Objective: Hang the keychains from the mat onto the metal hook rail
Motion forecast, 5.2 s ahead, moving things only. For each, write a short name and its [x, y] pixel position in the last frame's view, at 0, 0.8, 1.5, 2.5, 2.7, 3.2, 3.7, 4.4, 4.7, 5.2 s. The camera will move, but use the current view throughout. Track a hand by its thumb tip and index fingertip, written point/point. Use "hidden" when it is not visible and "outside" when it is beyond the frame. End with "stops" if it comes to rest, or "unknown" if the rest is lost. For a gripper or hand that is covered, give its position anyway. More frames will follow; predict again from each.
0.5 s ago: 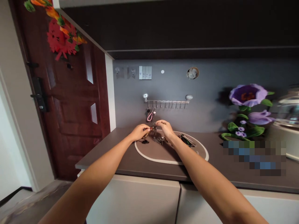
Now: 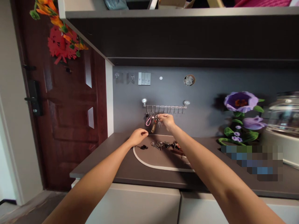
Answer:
small black-headed key: [143, 147] [143, 147] [143, 147] [143, 147] [143, 147] [143, 145] [144, 137] [146, 136] [148, 136] [151, 134]
left hand: [148, 134]/[149, 134] [147, 133]/[148, 135] [146, 133]/[148, 134] [144, 146]/[147, 144] [144, 148]/[147, 145] [146, 143]/[146, 143] [144, 132]/[144, 133] [144, 132]/[144, 132] [144, 133]/[145, 134] [148, 136]/[148, 137]
right hand: [157, 116]/[158, 116] [158, 110]/[157, 110] [158, 113]/[157, 112] [155, 136]/[152, 135] [153, 140]/[150, 140] [152, 138]/[149, 136] [150, 136]/[148, 133] [149, 136]/[148, 137] [151, 133]/[150, 134] [153, 131]/[152, 132]

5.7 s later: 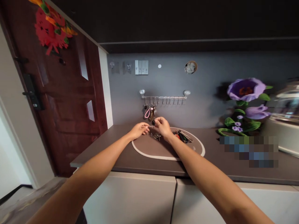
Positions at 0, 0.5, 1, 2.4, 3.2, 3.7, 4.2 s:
small black-headed key: [153, 123] [159, 109] [158, 106] [158, 109] stops
small silver key on ring: hidden [152, 135] [152, 135] [152, 135] [154, 135] [154, 132] [153, 128]
left hand: [149, 126]/[149, 127] [150, 128]/[150, 130] [149, 128]/[150, 130] [152, 127]/[152, 128] [152, 133]/[151, 135] [153, 127]/[152, 128] [152, 124]/[150, 124]
right hand: [156, 120]/[155, 121] [161, 106]/[161, 106] [161, 104]/[160, 103] [156, 128]/[155, 127] [155, 134]/[153, 134] [156, 134]/[153, 134] [155, 127]/[153, 125]

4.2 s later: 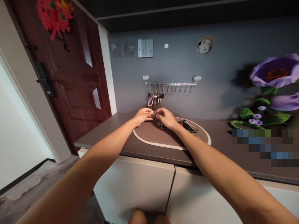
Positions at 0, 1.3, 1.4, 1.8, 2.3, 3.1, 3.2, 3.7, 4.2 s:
small silver key on ring: [155, 116] [163, 108] [165, 106] [170, 96] stops
left hand: [155, 112]/[153, 113] [159, 114]/[158, 114] [159, 115]/[159, 116] [159, 117]/[158, 121] [159, 117]/[158, 122] [158, 118]/[157, 122] [158, 118]/[158, 121] [157, 119]/[159, 120] [158, 121]/[160, 121]
right hand: [158, 116]/[156, 113] [164, 105]/[165, 108] [166, 103]/[167, 105] [172, 91]/[172, 92] [171, 90]/[170, 90] [169, 96]/[170, 96] [169, 97]/[169, 96] [168, 105]/[168, 103] [166, 120]/[165, 118]

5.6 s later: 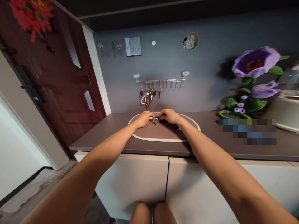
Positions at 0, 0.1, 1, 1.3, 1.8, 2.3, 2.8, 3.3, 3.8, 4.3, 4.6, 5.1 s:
bunch of silver keys: [155, 121] [155, 121] [153, 121] [153, 121] [151, 119] [148, 115] [149, 110] [151, 104] [158, 97] [161, 95] [164, 93] [164, 91]
black key with metal tag: hidden hidden [160, 118] [160, 119] [158, 120] [157, 122] [156, 122] [157, 116] [164, 109] [169, 106] [168, 109] hidden
left hand: [152, 117]/[155, 118] [152, 118]/[154, 118] [151, 117]/[151, 119] [149, 115]/[150, 118] [147, 112]/[149, 114] [147, 109]/[147, 110] [147, 104]/[148, 105] [149, 97]/[149, 98] [157, 89]/[156, 91] [160, 88]/[160, 89] [163, 86]/[164, 87] [165, 85]/[165, 86]
right hand: [162, 118]/[159, 117] [162, 118]/[159, 117] [162, 119]/[160, 119] [162, 119]/[162, 120] [160, 119]/[160, 121] [158, 118]/[159, 120] [157, 118]/[159, 121] [158, 110]/[161, 114] [167, 101]/[167, 104] [169, 99]/[168, 102] [168, 103]/[167, 105] unknown

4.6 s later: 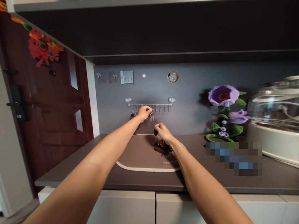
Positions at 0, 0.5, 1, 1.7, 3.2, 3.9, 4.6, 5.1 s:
black key with metal tag: [156, 133] hidden hidden [155, 131] [157, 120] [156, 116] [156, 117] [155, 119]
left hand: [152, 110]/[152, 110] [153, 108]/[153, 109] [153, 109]/[153, 112] [152, 111]/[152, 112] [145, 132]/[145, 136] stops

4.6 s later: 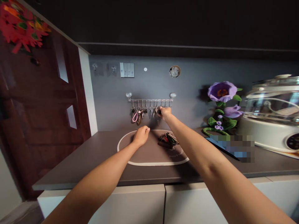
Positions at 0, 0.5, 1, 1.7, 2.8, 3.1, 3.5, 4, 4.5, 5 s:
keychain with brown leather strap: [163, 142] [163, 142] [163, 142] [164, 143] [161, 142] [159, 141] [158, 137] [157, 134] [161, 128] [162, 115]
left hand: [149, 129]/[149, 133] [149, 129]/[149, 133] [151, 130]/[151, 134] [150, 132]/[151, 135] [152, 132]/[153, 135] [153, 131]/[154, 133] [156, 131]/[158, 131] [155, 131]/[157, 129] [153, 130]/[154, 128] [153, 130]/[154, 129]
right hand: [159, 106]/[159, 107] [159, 111]/[159, 111] [163, 122]/[163, 121] [163, 141]/[165, 141] [161, 133]/[163, 135] [161, 128]/[164, 131] [162, 125]/[163, 127] [163, 124]/[163, 125] [164, 116]/[164, 118] [164, 103]/[164, 105]

